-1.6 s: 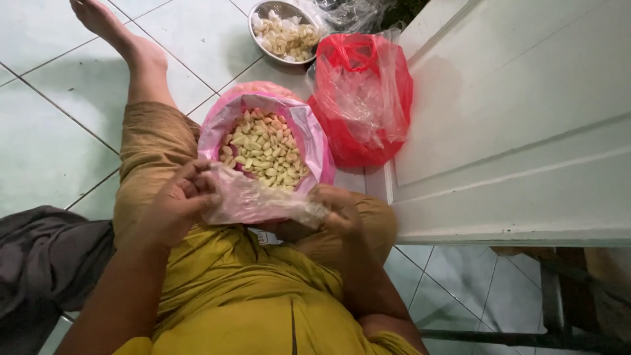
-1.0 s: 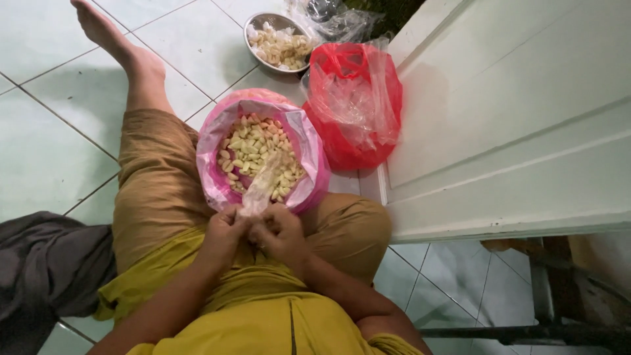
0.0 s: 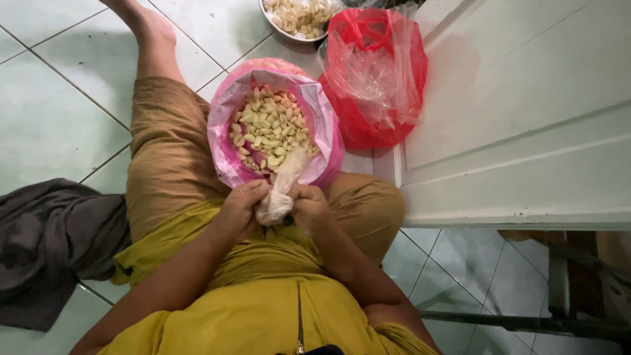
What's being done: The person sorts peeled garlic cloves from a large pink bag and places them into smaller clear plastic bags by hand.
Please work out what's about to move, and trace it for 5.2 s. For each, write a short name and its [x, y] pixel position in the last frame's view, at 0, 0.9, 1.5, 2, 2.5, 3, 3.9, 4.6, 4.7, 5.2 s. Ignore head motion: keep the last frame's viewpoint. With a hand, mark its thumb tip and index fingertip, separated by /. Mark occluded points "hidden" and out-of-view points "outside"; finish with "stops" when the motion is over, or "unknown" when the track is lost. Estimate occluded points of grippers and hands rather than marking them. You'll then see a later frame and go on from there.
small clear plastic bag: [283, 185] [279, 170] [243, 109] [235, 102] [259, 124] [258, 123] [303, 148] [316, 144] [314, 143] [293, 110]
large pink bag of garlic: [274, 128] [274, 128] [278, 133] [288, 126] [295, 137] [297, 131] [301, 136] stops
left hand: [268, 186]/[265, 200] [287, 198]/[272, 178] [232, 136]/[210, 109] [235, 129]/[225, 121] [252, 141]/[240, 127] [245, 142]/[237, 133] [283, 159]/[287, 144] [313, 152]/[308, 110] [308, 177]/[320, 107] [315, 146]/[301, 115]
right hand: [286, 208]/[288, 206] [290, 181]/[293, 180] [268, 193]/[277, 164] [323, 177]/[325, 174] [330, 190]/[329, 183] [267, 181]/[278, 159] [316, 156]/[318, 145] [328, 161]/[322, 155] [327, 157]/[319, 154] [310, 139]/[306, 129]

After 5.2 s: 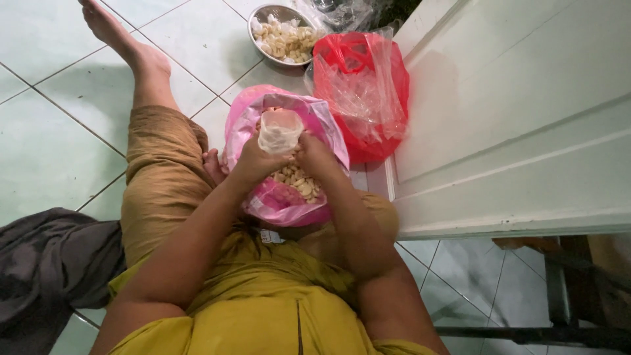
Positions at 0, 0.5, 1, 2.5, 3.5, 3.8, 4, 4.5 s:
small clear plastic bag: [280, 132] [281, 132] [283, 141] [281, 147] [285, 154] stops
handful of garlic cloves: hidden hidden hidden hidden hidden [320, 134] [311, 128] [291, 147]
left hand: [302, 165]/[287, 136] [305, 162]/[287, 136] [302, 167]/[285, 147] [304, 162]/[278, 141] [305, 171]/[286, 146] [311, 173]/[289, 150] [317, 174]/[291, 154] [310, 171]/[289, 148]
right hand: [299, 158]/[295, 148] [292, 179]/[295, 169] [315, 152]/[311, 137] [295, 192]/[295, 165] [300, 181]/[300, 167] [318, 140]/[324, 122] [312, 136]/[318, 119] [300, 141]/[297, 133]

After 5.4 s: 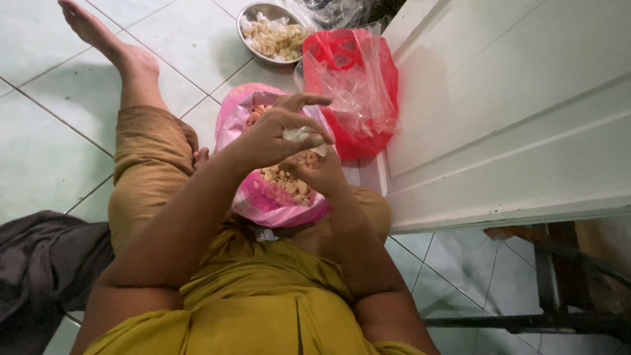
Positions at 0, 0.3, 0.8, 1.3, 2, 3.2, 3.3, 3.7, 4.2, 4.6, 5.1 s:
small clear plastic bag: [305, 141] [303, 152] [304, 217] [295, 216] [301, 236] [270, 206] [271, 203] [276, 193] [286, 193] [283, 194] [272, 192]
left hand: [320, 141]/[327, 140] [292, 159]/[295, 158] [299, 247]/[307, 249] [293, 245]/[302, 238] [293, 255]/[300, 248] [264, 193]/[268, 180] [264, 192]/[266, 185] [268, 192]/[271, 184] [290, 195]/[288, 198] [282, 195]/[287, 202] [267, 187]/[269, 195]
right hand: [288, 159]/[298, 128] [305, 142]/[306, 139] [333, 163]/[334, 157] [290, 215]/[288, 206] [374, 206]/[361, 200] [281, 200]/[279, 204] [269, 220]/[266, 202] [259, 209]/[269, 201] [295, 189]/[298, 191] [290, 200]/[282, 196] [276, 201]/[268, 196]

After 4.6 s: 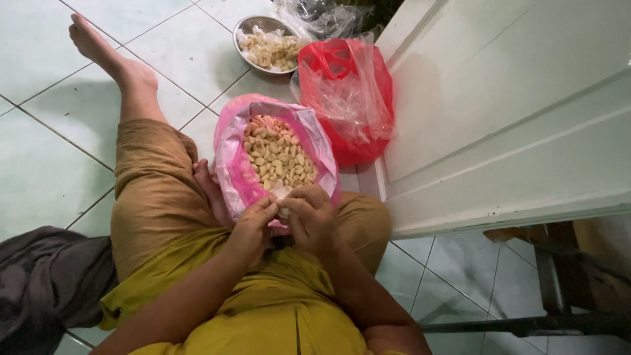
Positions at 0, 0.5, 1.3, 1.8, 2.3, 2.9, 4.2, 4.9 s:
small clear plastic bag: [282, 202] [271, 200] [289, 45] [273, 45] [273, 45] [273, 45] hidden hidden
small clear plastic bag: [370, 87] [370, 87] [387, 78] [396, 73] [274, 157] [309, 182] [282, 177] [280, 198]
left hand: [281, 203]/[287, 210] [266, 196]/[269, 203] [140, 175]/[147, 171] [141, 175]/[140, 177] [273, 141]/[277, 144] [309, 185]/[322, 177] [287, 209]/[292, 208] [273, 183]/[274, 189]
right hand: [289, 208]/[281, 204] [275, 209]/[268, 204] [315, 50]/[318, 43] [388, 105]/[381, 96] [296, 206]/[302, 180] [318, 210]/[324, 193] [304, 213]/[302, 219] [306, 201]/[302, 182]

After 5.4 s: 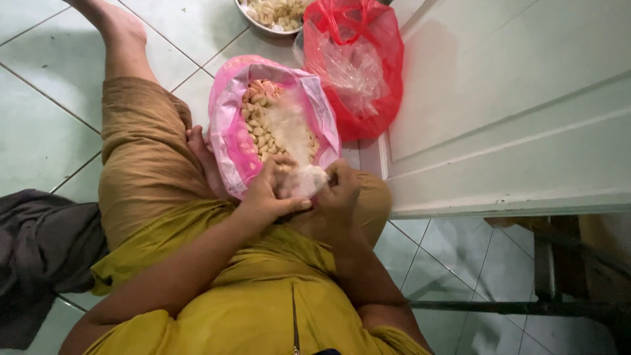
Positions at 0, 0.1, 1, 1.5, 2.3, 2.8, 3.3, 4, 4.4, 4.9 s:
small clear plastic bag: [298, 158] [311, 154] [309, 154] [286, 158] [272, 117] [257, 111] [227, 108] [249, 114] [296, 113] [295, 120]
handful of garlic cloves: hidden hidden hidden hidden hidden hidden hidden hidden [337, 92] [288, 129]
left hand: [310, 204]/[290, 163] [295, 189]/[274, 169] [269, 170]/[284, 156] [270, 173]/[278, 145] [274, 144]/[252, 107] [275, 143]/[245, 98] [243, 138]/[214, 97] [260, 137]/[238, 111] [303, 139]/[280, 121] [306, 146]/[288, 128]
right hand: [321, 176]/[326, 180] [312, 183]/[320, 187] [302, 176]/[294, 165] [286, 169]/[291, 160] [307, 125]/[300, 123] [280, 165]/[275, 139] [286, 169]/[284, 163] [294, 177]/[290, 166] [318, 108]/[319, 85] [317, 105]/[309, 97]

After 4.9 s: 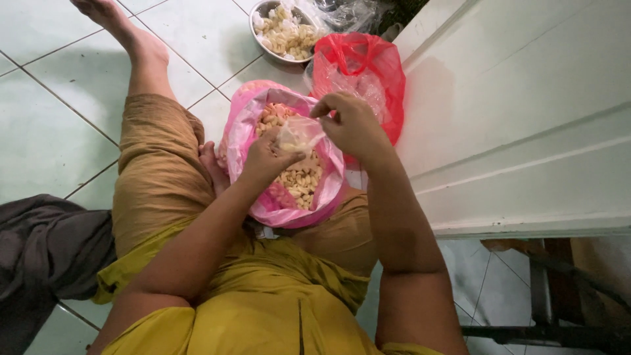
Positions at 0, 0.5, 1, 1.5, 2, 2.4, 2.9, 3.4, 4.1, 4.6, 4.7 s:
small clear plastic bag: [300, 137] [277, 132] [276, 131] [293, 150] [286, 138] [290, 146] [300, 160] [284, 142] [293, 148] stops
handful of garlic cloves: hidden hidden hidden hidden hidden hidden hidden hidden hidden [334, 148] [330, 134]
left hand: [308, 162]/[292, 144] [298, 152]/[277, 126] [287, 135]/[280, 121] [300, 164]/[297, 135] [299, 148]/[296, 128] [270, 152]/[255, 140] [306, 172]/[293, 149] [296, 141]/[282, 125] [304, 165]/[289, 140] [302, 166]/[287, 142] [295, 164]/[284, 139]
right hand: [321, 124]/[314, 117] [298, 196]/[292, 187] [292, 199]/[294, 185] [299, 201]/[287, 178] [309, 178]/[303, 167] [313, 145]/[314, 118] [297, 152]/[297, 142] [309, 191]/[305, 189] [293, 219]/[290, 200] [324, 159]/[325, 147] [317, 145]/[321, 133]

